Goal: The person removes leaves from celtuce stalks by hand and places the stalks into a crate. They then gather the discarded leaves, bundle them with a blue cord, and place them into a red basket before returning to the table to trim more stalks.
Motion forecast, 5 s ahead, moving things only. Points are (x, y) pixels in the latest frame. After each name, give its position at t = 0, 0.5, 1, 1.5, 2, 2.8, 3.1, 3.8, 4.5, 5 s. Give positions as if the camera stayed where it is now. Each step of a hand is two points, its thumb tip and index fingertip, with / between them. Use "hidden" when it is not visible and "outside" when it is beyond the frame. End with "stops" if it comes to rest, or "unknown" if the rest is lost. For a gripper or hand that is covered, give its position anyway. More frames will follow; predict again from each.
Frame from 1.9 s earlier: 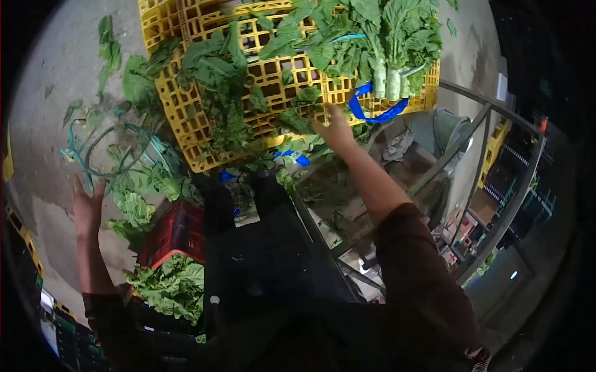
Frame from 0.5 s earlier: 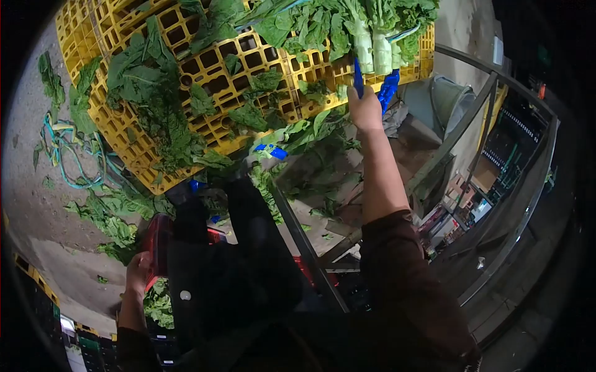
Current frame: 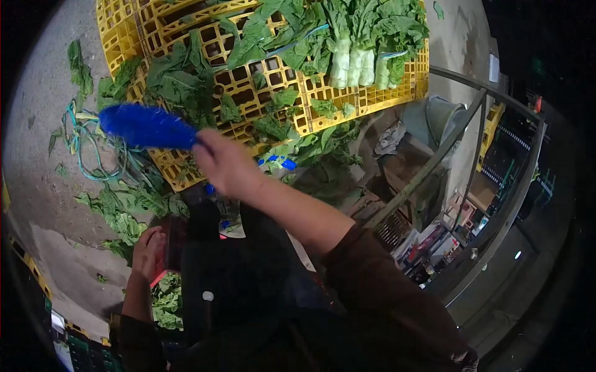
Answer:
blue plastic strap loop: (147, 126) (271, 106) stops
pair of celtuce stalks: (348, 51) (350, 48) (350, 47) (328, 36) (225, 120) (222, 114) (224, 121) (226, 128) (211, 134) (200, 168)
celtuce stalk with brown marks: (382, 60) (382, 60) (382, 60) (382, 60) (382, 60) (376, 48) (372, 51) (365, 45) (285, 111) (250, 172)
left hand: (158, 234)/(160, 229) (168, 245)/(170, 242) (176, 241)/(178, 239) (168, 244)/(167, 240) (204, 147)/(216, 135) (188, 160)/(207, 143) (185, 161)/(203, 141) (188, 161)/(204, 141) (184, 159)/(205, 144) (196, 191)/(210, 180)
right hand: (193, 153)/(198, 148) (338, 72)/(367, 70) (331, 65)/(362, 68) (300, 58)/(337, 64) (217, 183)/(233, 151) (358, 73)/(379, 73) (359, 66)/(373, 74) (351, 62)/(353, 63) (279, 125)/(282, 119) (241, 171)/(246, 153)

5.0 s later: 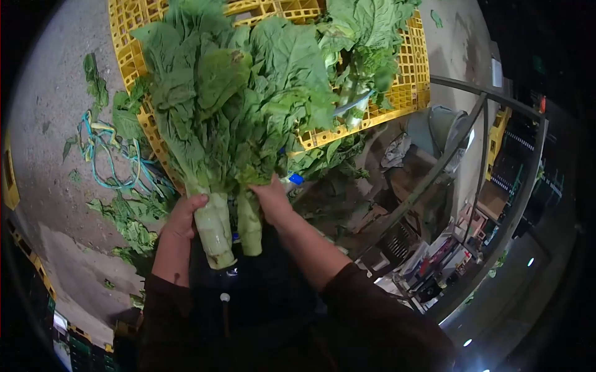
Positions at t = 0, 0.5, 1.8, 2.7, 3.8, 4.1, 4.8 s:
pair of celtuce stalks: (203, 172) (259, 336) (479, 303) hidden hidden hidden hidden
celtuce stalk with brown marks: (251, 181) (300, 266) (432, 311) stops
bunch of three celtuce stalks: (359, 74) (359, 74) (359, 74) (359, 74) (329, 108) (325, 116) (281, 253)
left hand: (203, 198)/(216, 189) outside/(268, 309) (441, 334)/(434, 317) (241, 211)/(231, 202) (319, 129)/(305, 115) (319, 139)/(306, 127) (255, 341)/(233, 305)
right hand: (245, 181)/(250, 165) (345, 324)/(339, 287) (446, 318)/(459, 307) (361, 129)/(379, 123) (333, 121)/(320, 121) (335, 125)/(316, 123) (264, 315)/(242, 300)

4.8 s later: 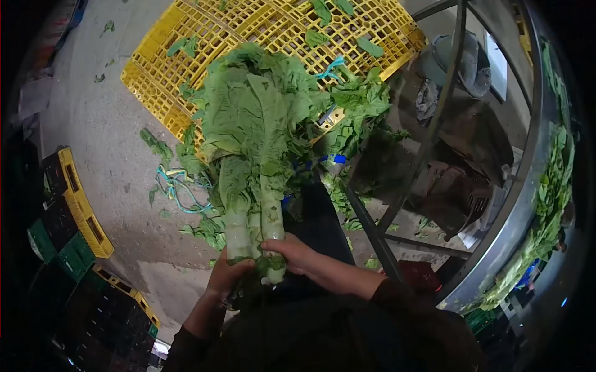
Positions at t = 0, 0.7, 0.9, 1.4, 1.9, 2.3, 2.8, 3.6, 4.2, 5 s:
blue plastic strap loop: (246, 139) (246, 139) (246, 139) (246, 139) (246, 139) (246, 139) (246, 139) (246, 139) (278, 199) (273, 339)
bunch of three celtuce stalks: (253, 191) (544, 257) (551, 275) (526, 279) stops
bunch of loose leaves: (256, 107) (256, 107) (256, 107) (256, 107) (256, 107) (256, 107) (256, 107) (256, 121) (257, 169) (214, 328)
teal cord: (328, 71) (328, 71) (328, 71) (328, 71) (328, 71) (328, 71) (328, 71) (328, 71) (268, 152) (218, 294)
single celtuce leaf: hidden hidden hidden (547, 239) (491, 184) (383, 120) (339, 83) stops
left hand: (252, 261)/(246, 240) (455, 356)/(468, 311) (510, 333)/(514, 303) (495, 307)/(491, 299) (200, 235)/(199, 233) (197, 258)/(210, 251) (234, 264)/(216, 247) (242, 142)/(237, 121) (258, 181)/(264, 177) (190, 307)/(201, 296)
right hand: (263, 244)/(255, 238) (492, 339)/(495, 300) (522, 325)/(522, 303) (490, 303)/(514, 285) (498, 236)/(505, 228) (366, 249)/(369, 221) (270, 233)/(278, 202) (280, 113)/(282, 89) (266, 184)/(273, 172) (255, 289)/(224, 278)

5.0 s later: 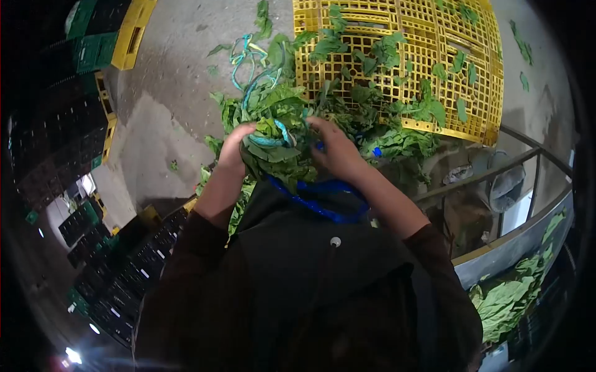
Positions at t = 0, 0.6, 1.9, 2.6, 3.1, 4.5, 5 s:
blue plastic strap loop: (319, 193) (223, 223) (152, 293) (141, 297) (115, 253) outside (282, 347)
bunch of loose leaves: (277, 149) (214, 176) (227, 222) (225, 193) stops
teal cord: (275, 138) (177, 197) (150, 292) (145, 283) (116, 226) (259, 341) (270, 321)
left hand: (251, 124)/(270, 124) (162, 192)/(172, 183) (200, 261)/(206, 250) (160, 256)/(157, 250) (159, 234)/(164, 222) (276, 307)/(274, 291) (283, 288)/(291, 290)
right hand: (315, 155)/(305, 128) (209, 190)/(218, 157) (151, 273)/(148, 272) (138, 272)/(141, 272) (136, 225)/(126, 219) (279, 331)/(279, 322) (291, 303)/(292, 298)

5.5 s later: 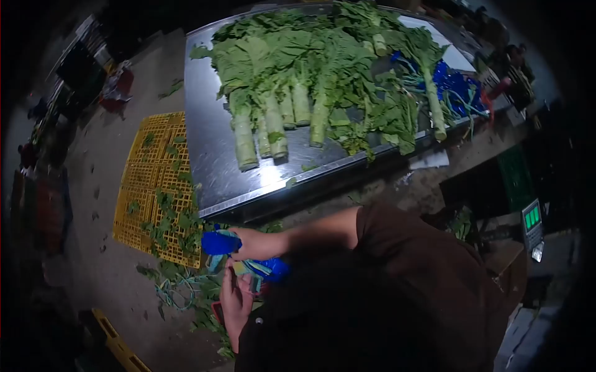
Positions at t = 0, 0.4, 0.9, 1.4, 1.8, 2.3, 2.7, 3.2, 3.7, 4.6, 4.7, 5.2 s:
blue plastic strap loop: (240, 253) (320, 146) (471, 79) (461, 86) stops
celtuce stalk with brown marks: (322, 100) (322, 100) (322, 100) (322, 100) (324, 96) (343, 72) (342, 82) (335, 85) (337, 87) (345, 81) (346, 80) (342, 86)
teal cord: (237, 267) (304, 159) (464, 72) (456, 96) stops
small pile of trimmed leaves: (391, 119) (391, 119) (391, 119) (397, 105) (392, 94) (396, 87) stops
left hand: (224, 271)/(235, 258) (278, 217)/(285, 211) (348, 133)/(346, 135) (329, 125)/(321, 100) (332, 116)/(314, 99) (345, 80)/(343, 80) (362, 112)/(350, 104) (355, 113)/(335, 101) (356, 115)/(336, 103) (363, 111)/(352, 103) stops
right hand: (231, 262)/(223, 242) (316, 137)/(307, 134) (467, 65)/(464, 69) (393, 127)/(387, 104) (389, 109)/(384, 96) (365, 51)/(346, 56) (349, 54)/(335, 68) (338, 59)/(332, 66) (348, 63)/(334, 68) (354, 59)/(341, 63) (353, 52)/(337, 57) (344, 63)/(331, 64)

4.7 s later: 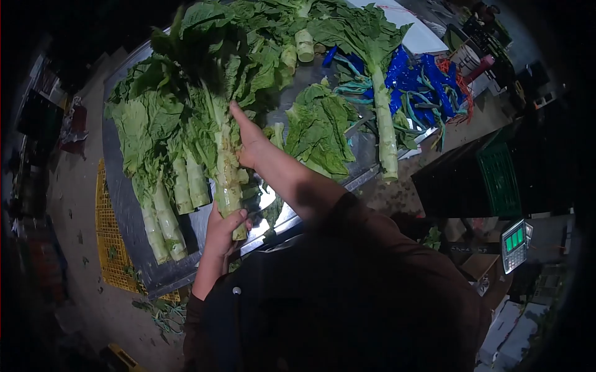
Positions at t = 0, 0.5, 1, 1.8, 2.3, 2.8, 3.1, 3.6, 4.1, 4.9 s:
celtuce stalk with brown marks: (227, 153) (228, 159) (227, 156) (215, 139) (211, 146) (199, 153) (211, 158) (219, 162) (224, 162) (237, 142)
left hand: (244, 211)/(236, 193) (239, 218)/(236, 200) (204, 223)/(242, 200) (218, 213)/(228, 188) (228, 210)/(224, 187) (197, 211)/(216, 199) (212, 217)/(226, 202) (215, 228)/(231, 203) (219, 232)/(232, 207) (240, 219)/(218, 189)
right hand: (231, 103)/(210, 120) (230, 115)/(213, 123) (224, 109)/(197, 123) (251, 134)/(253, 117) (211, 166)/(213, 150) (234, 160)/(222, 146) (227, 162)/(207, 146) (237, 165)/(219, 155) (243, 163)/(226, 156) (248, 109)/(263, 110)

